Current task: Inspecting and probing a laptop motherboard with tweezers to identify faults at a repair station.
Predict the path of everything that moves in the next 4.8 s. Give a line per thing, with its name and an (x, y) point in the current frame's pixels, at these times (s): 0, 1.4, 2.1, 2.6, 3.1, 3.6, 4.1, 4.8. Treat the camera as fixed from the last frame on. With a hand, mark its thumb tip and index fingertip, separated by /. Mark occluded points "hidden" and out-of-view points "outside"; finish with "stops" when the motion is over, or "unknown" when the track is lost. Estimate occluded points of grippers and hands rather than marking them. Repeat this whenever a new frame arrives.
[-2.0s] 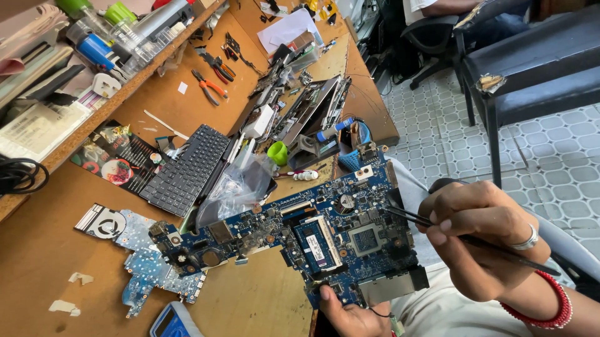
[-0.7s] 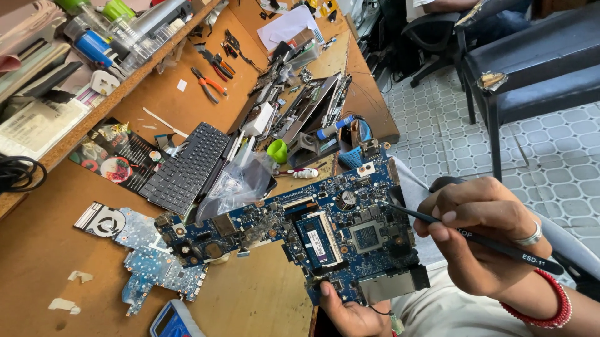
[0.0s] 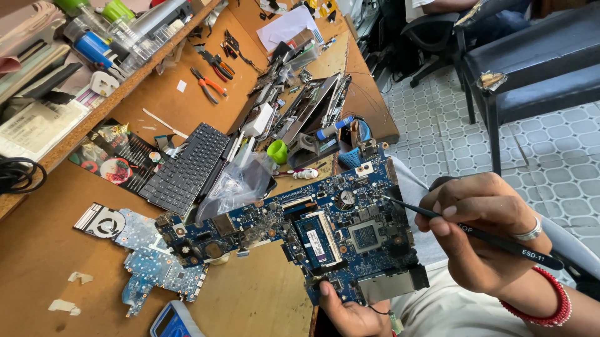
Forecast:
blue laptop motherboard with black fan: (316, 228) (319, 224) (319, 224) (323, 223) (324, 223) (326, 222) (330, 221) (332, 220)
black ESD tweezers: (474, 232) (467, 225) (473, 230) (469, 227) (462, 229) (452, 227) (448, 223) (449, 220)
left hand: (382, 291)/(328, 286) (345, 290)/(329, 283) (331, 288)/(329, 278) (333, 286)/(331, 277) (331, 284)/(332, 277) (331, 284)/(332, 278) (352, 285)/(334, 279) (337, 282)/(334, 277)
right hand: (444, 220)/(455, 217) (433, 213)/(443, 223) (442, 218)/(449, 218) (438, 215)/(446, 221) (430, 215)/(449, 227) (421, 214)/(435, 219) (423, 213)/(432, 216) (428, 210)/(432, 215)

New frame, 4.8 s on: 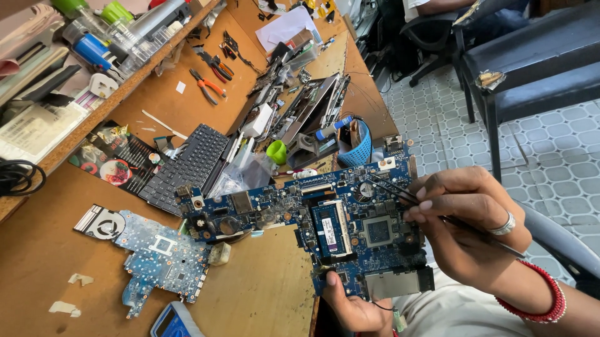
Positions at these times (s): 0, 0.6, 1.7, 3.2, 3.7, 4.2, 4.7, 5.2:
blue laptop motherboard with black fan: (331, 219) (332, 218) (346, 210) hidden hidden (346, 196) (388, 191) (362, 182)
black ESD tweezers: (447, 217) (455, 220) (443, 176) hidden hidden hidden hidden (466, 137)
left hand: (337, 281)/(334, 276) (368, 289)/(336, 279) (344, 260)/(343, 265) unknown
right hand: (425, 207)/(430, 212) (433, 209)/(440, 212) (463, 188)/(457, 183) unknown

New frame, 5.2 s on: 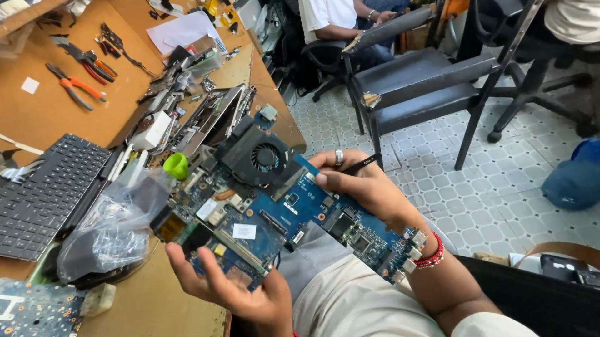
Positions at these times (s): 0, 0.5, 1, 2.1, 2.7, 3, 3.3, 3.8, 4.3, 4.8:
blue laptop motherboard with black fan: (279, 208) (283, 157) (288, 156) (214, 167) (191, 186) (263, 161) (271, 160) (270, 157) (220, 165) (131, 209)
black ESD tweezers: (360, 165) (394, 182) (402, 192) (344, 191) (355, 182) (370, 173) (372, 174) (381, 169) (378, 183) (341, 204)
left hand: (256, 255)/(203, 250) (290, 272)/(279, 233) (367, 307)/(353, 253) (306, 280)/(271, 226) (310, 285)/(277, 234) (335, 297)/(325, 229) (335, 293)/(321, 230) (338, 291)/(327, 225) (320, 282)/(302, 231) (280, 278)/(229, 242)
right hand: (316, 180)/(302, 177) (354, 163)/(337, 153) (367, 168)/(351, 157) (328, 179)/(309, 150) (339, 173)/(334, 160) (353, 170)/(354, 156) (356, 168)/(357, 154) (371, 161)/(363, 151) (364, 169)/(372, 163) (313, 226)/(331, 201)

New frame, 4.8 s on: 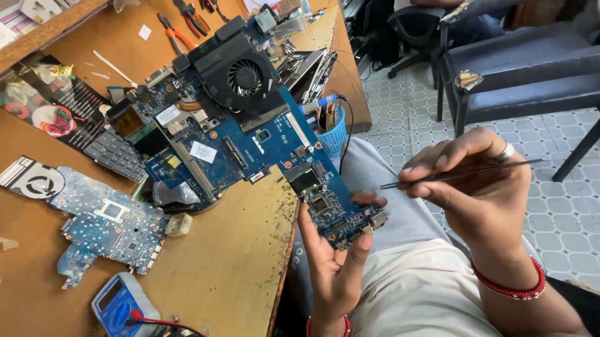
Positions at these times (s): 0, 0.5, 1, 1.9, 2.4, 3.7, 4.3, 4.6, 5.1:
blue laptop motherboard with black fan: (236, 139) (231, 146) (233, 151) (228, 158) (219, 175) (220, 162) (220, 165) (223, 160) (243, 150)
black ESD tweezers: (459, 173) (448, 169) (428, 184) (425, 185) (427, 192) (421, 186) (421, 184) (419, 185) (451, 166)
left hand: (367, 237)/(315, 191) (360, 235)/(307, 189) (363, 241)/(310, 193) (365, 243)/(318, 201) (367, 248)/(319, 212) (361, 242)/(311, 198) (362, 243)/(314, 203) (360, 240)/(311, 197) (369, 246)/(330, 196)
right hand: (417, 192)/(446, 168) (413, 180)/(416, 171) (393, 207)/(405, 195) (393, 210)/(404, 203) (397, 218)/(407, 213) (391, 212)/(398, 205) (390, 210)/(399, 203) (387, 211)/(396, 203) (414, 149)/(404, 154)

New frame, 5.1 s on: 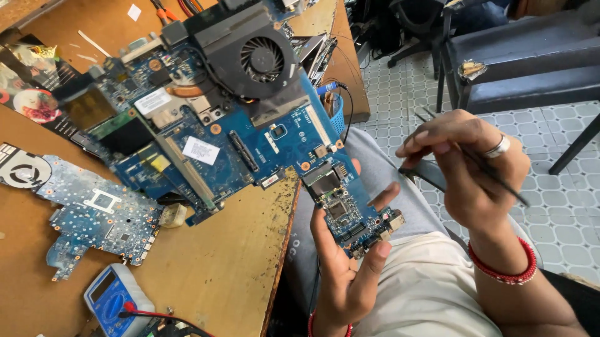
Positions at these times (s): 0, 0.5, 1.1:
blue laptop motherboard with black fan: (246, 137) (365, 110) (357, 154)
black ESD tweezers: (475, 157) (483, 128) (437, 164)
left hand: (383, 243)/(340, 189) (416, 288)/(413, 208) (366, 304)/(378, 267)
right hand: (434, 138)/(422, 144) (435, 150)/(421, 130) (393, 160)/(411, 165)

